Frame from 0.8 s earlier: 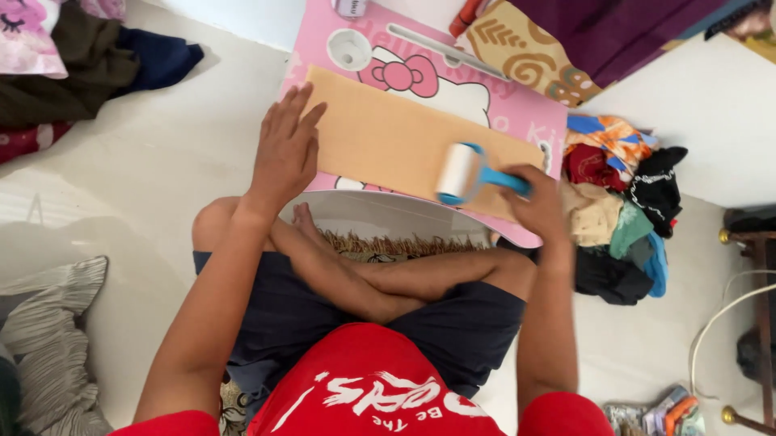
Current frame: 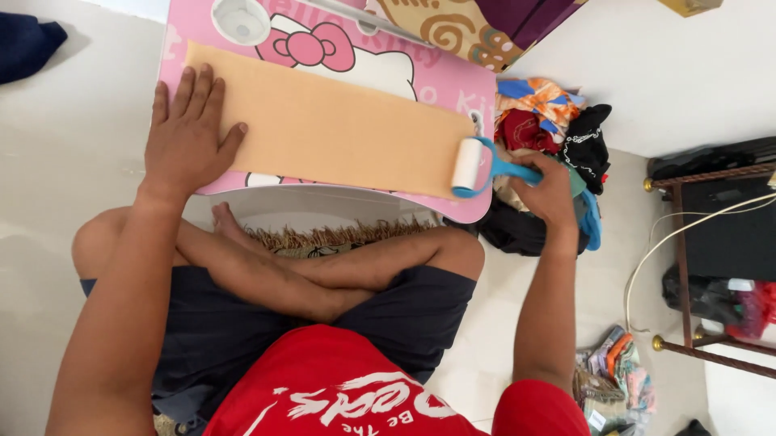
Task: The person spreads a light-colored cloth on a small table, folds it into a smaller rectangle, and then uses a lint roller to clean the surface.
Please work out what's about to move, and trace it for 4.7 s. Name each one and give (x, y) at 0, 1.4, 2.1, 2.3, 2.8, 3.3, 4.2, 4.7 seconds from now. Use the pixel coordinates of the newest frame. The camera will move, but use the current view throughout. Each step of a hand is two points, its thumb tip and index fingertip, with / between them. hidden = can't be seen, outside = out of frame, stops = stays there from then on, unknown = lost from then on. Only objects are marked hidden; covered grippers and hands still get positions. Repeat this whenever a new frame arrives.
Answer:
blue-handled lint roller: (484, 167) (258, 107) (434, 159) (329, 145) (232, 121) (212, 70) (272, 151) (283, 97)
left hand: (240, 126)/(214, 79) (195, 95)/(191, 71) (175, 93)/(175, 61) (86, 100)/(112, 59) (155, 115)/(130, 90) (185, 149)/(143, 97) (244, 185)/(238, 174) (267, 194)/(259, 180)
right hand: (513, 180)/(514, 162) (304, 127)/(297, 104) (465, 174)/(464, 154) (364, 160)/(362, 139) (262, 155)/(256, 128) (220, 113)/(232, 86) (271, 186)/(285, 159) (277, 136)/(291, 113)

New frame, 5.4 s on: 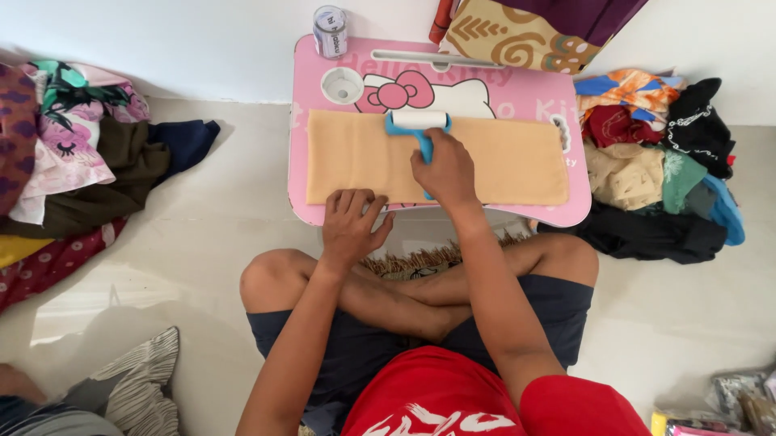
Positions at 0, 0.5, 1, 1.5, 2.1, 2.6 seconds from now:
blue-handled lint roller: (420, 128) (447, 171) (478, 178) (485, 130) (521, 134) (558, 167)
right hand: (416, 160)/(424, 141) (449, 196)/(456, 178) (481, 202)/(486, 184) (489, 155)/(494, 142) (522, 159)/(528, 145) (559, 193)/(565, 177)

